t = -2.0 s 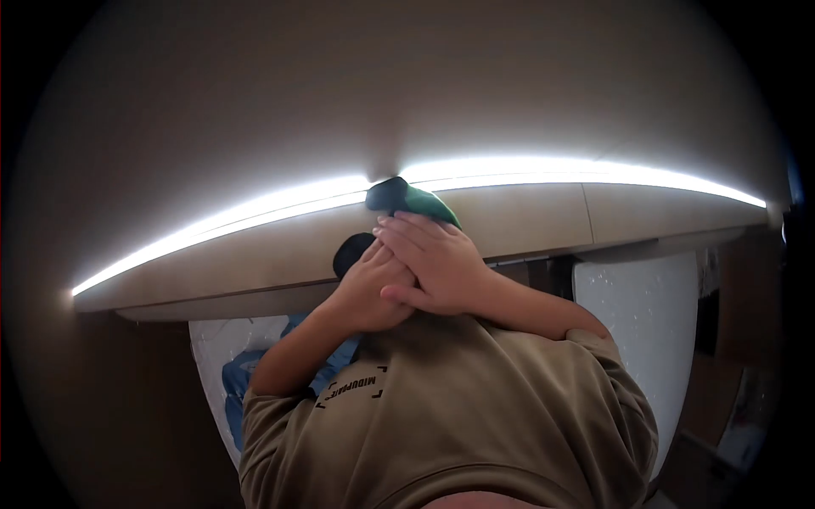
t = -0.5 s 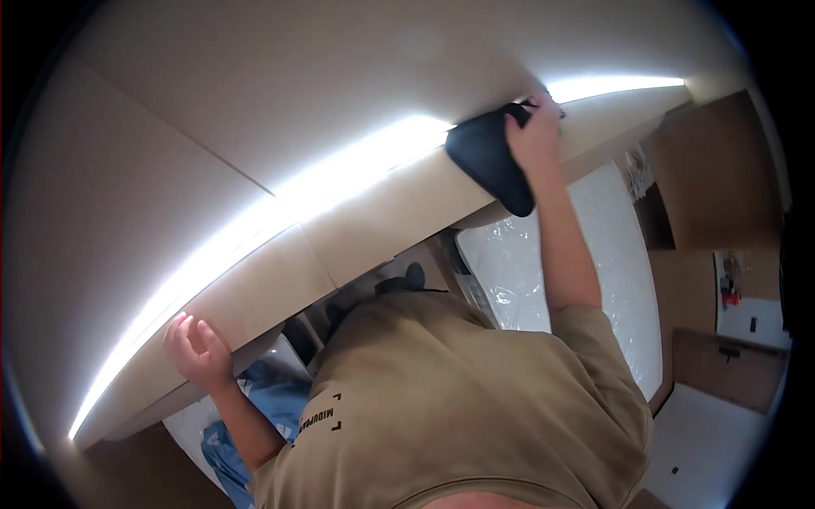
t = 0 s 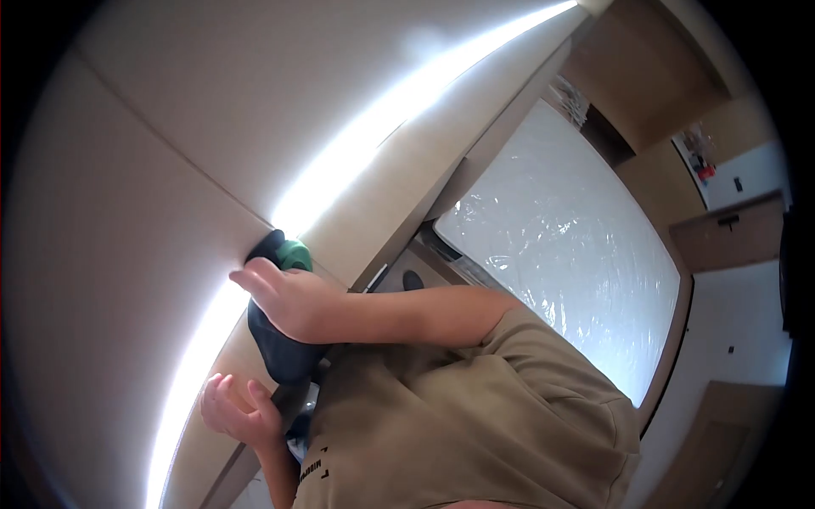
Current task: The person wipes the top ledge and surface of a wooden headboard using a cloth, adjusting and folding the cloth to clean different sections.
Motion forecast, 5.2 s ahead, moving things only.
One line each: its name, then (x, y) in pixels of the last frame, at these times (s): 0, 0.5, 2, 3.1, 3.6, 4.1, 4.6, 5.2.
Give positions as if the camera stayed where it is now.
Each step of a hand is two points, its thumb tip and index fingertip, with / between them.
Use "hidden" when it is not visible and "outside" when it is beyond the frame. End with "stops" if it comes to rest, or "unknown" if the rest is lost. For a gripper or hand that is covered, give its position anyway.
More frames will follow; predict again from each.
dark gray and green cloth: (283, 312) (347, 229) (519, 36) (411, 154) (352, 231) (501, 62) (516, 48) (346, 249)
left hand: (247, 382)/(230, 382) (241, 379)/(232, 380) (387, 186)/(375, 189) (416, 272)/(400, 261) (367, 295)/(355, 286) (337, 272)/(305, 275) (348, 275)/(305, 288) (358, 373)/(327, 348)
right hand: (271, 312)/(245, 275) (357, 203)/(347, 178) (527, 24)/(526, 25) (401, 131)/(412, 114) (344, 215)/(343, 190) (503, 44)/(503, 46) (515, 33)/(517, 37) (322, 255)/(322, 239)

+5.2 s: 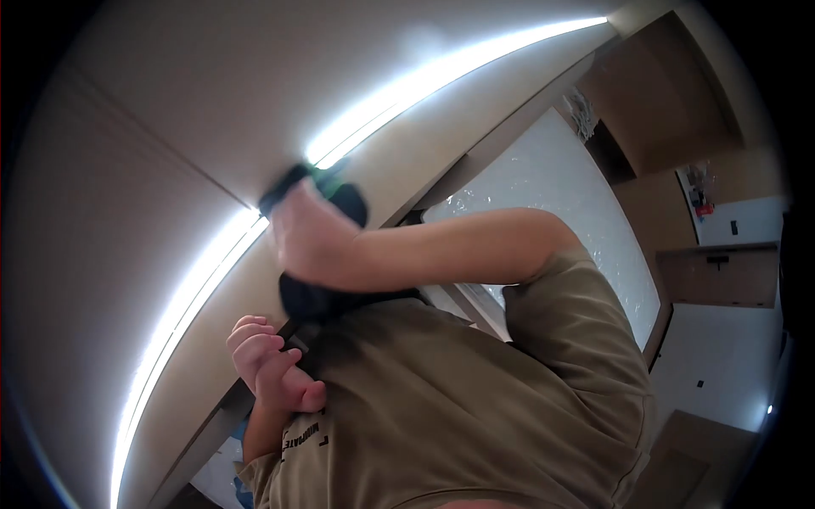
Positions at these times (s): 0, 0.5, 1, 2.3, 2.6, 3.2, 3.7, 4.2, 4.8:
dark gray and green cloth: (325, 242) (317, 255) (364, 203) (303, 259) (190, 400) (258, 316) (293, 278) (176, 421) (249, 315)
left hand: (323, 383)/(292, 352) (253, 351)/(241, 352) (252, 362)/(239, 359) (276, 384)/(261, 387) (239, 442)/(228, 444) (245, 401)/(228, 405) (256, 386)/(238, 391) (210, 453)/(200, 457) (193, 430)/(183, 433)
right hand: (298, 245)/(300, 228) (321, 219)/(315, 211) (352, 180)/(331, 171) (290, 243)/(260, 240) (180, 399)/(175, 395) (253, 277)/(232, 273) (283, 248)/(255, 248) (160, 420)/(156, 413) (248, 272)/(222, 271)

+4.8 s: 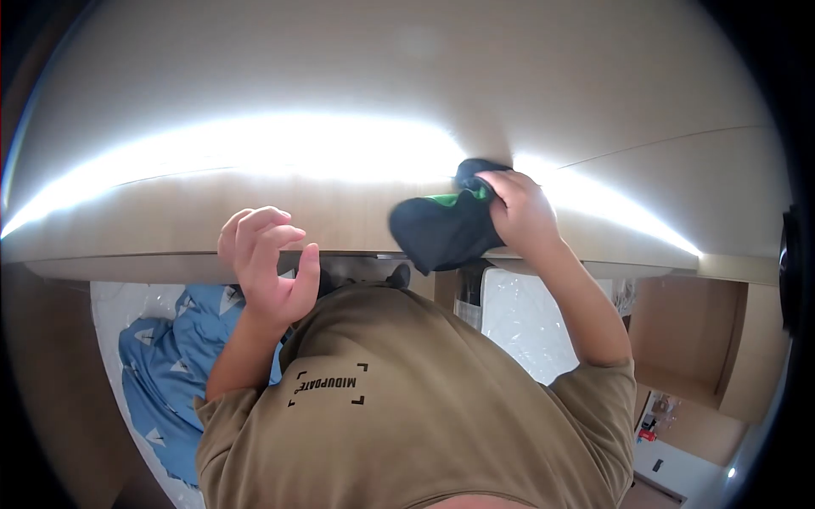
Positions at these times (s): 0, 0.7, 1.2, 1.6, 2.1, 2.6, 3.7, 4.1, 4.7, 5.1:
dark gray and green cloth: (452, 220) (256, 202) (237, 206) (309, 206) (107, 225) (77, 224) (66, 234) (45, 231) (72, 222) (161, 211)
left hand: (306, 246)/(296, 237) (239, 292)/(225, 284) (270, 202)/(216, 169) (407, 223)/(365, 167) (111, 185)/(90, 192) (87, 193)/(76, 199) (80, 235)/(72, 212) (52, 213)/(48, 211) (98, 222)/(91, 202) (208, 231)/(206, 190)
right hand: (497, 199)/(481, 175) (226, 202)/(221, 185) (451, 222)/(439, 207) (481, 263)/(478, 256) (458, 242)/(456, 232) (456, 243)/(457, 238) (308, 259)/(290, 256) (303, 255)/(289, 251) (288, 273)/(279, 269) (305, 285)/(297, 280)

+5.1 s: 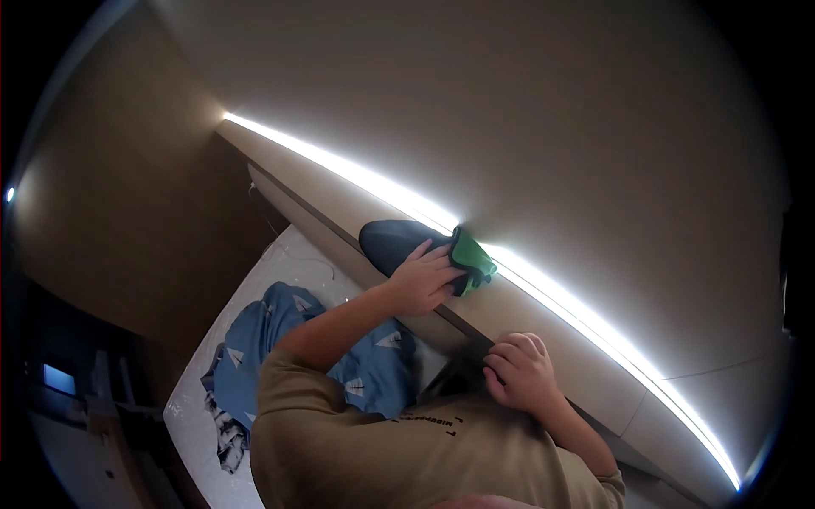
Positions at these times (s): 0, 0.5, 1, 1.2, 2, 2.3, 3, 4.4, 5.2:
dark gray and green cloth: (427, 252) (337, 188) (319, 183) (362, 204) (369, 203) (332, 185) (474, 283) (648, 418) (644, 413)
left hand: (449, 291)/(465, 265) (357, 195)/(356, 182) (344, 177)/(333, 177) (392, 214)/(377, 208) (384, 213)/(386, 202) (351, 179)/(343, 177) (509, 299)/(514, 284) (508, 303)/(507, 284) (510, 306)/(513, 299)
right hand: (492, 370)/(491, 362) (495, 361)/(493, 355) (494, 360)/(495, 352) (491, 368)/(490, 360) (490, 371)/(492, 365) (491, 370)/(493, 363) (496, 381)/(494, 369) (642, 405)/(663, 397) (630, 424)/(650, 395)

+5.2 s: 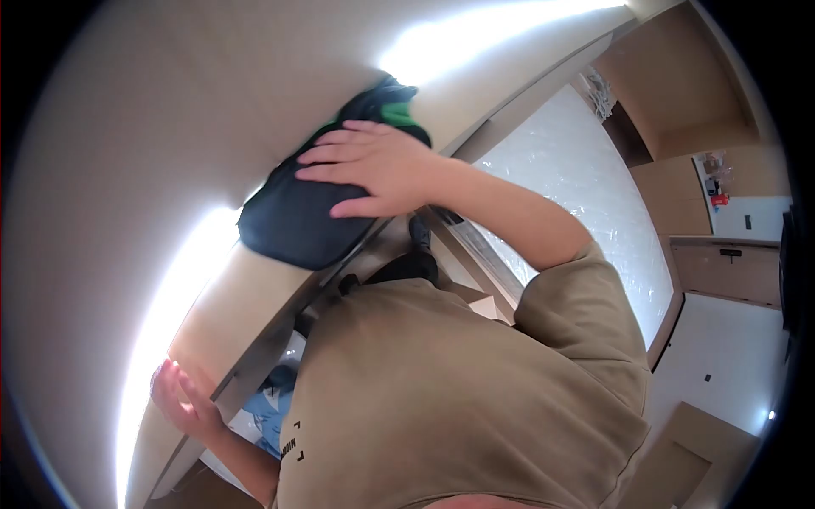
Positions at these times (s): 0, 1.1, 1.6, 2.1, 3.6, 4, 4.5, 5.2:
dark gray and green cloth: (331, 182) (577, 21) (575, 29) (575, 31) (581, 18) (595, 16) stops
left hand: (178, 375)/(173, 367) (336, 218)/(309, 224) (339, 225)/(313, 229) (551, 145)/(510, 148) (508, 69)/(497, 76) (457, 92)/(447, 90) (479, 79)/(472, 79) (496, 67)/(488, 72)
right hand: (340, 209)/(306, 173) (567, 11)/(574, 9) (556, 19)/(565, 16) (557, 41)/(560, 20) (577, 17)/(574, 10) (591, 10)/(588, 7) (589, 13)/(587, 9) (594, 14)/(593, 13)

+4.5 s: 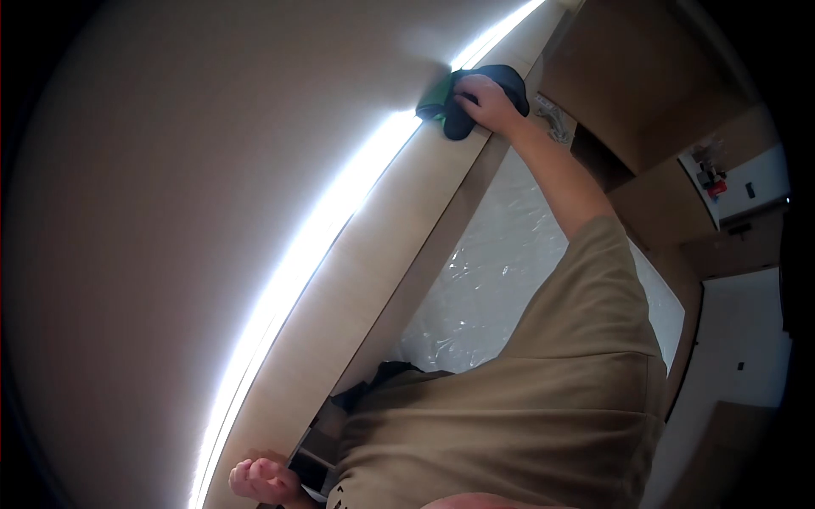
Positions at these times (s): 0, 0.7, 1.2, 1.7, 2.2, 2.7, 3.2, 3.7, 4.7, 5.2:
dark gray and green cloth: (471, 101) (467, 102) (467, 103) (465, 105) (452, 120) (396, 211) (331, 304) (260, 443) (250, 471) (259, 458)
left hand: (259, 463)/(256, 462) (262, 456)/(260, 459) (262, 453)/(260, 461) (265, 444)/(262, 450) (258, 454)/(254, 454) (264, 467)/(261, 464) (265, 502)/(267, 498) outside (260, 493)/(235, 487) (225, 480)/(215, 477)
right hand: (457, 100)/(455, 90) (463, 101)/(462, 97) (459, 101)/(457, 92) (455, 101)/(452, 89) (437, 129)/(431, 115) (373, 234)/(361, 216) (315, 328)/(299, 317) (248, 478)/(235, 466) (283, 467)/(249, 449) (258, 413)/(251, 407)

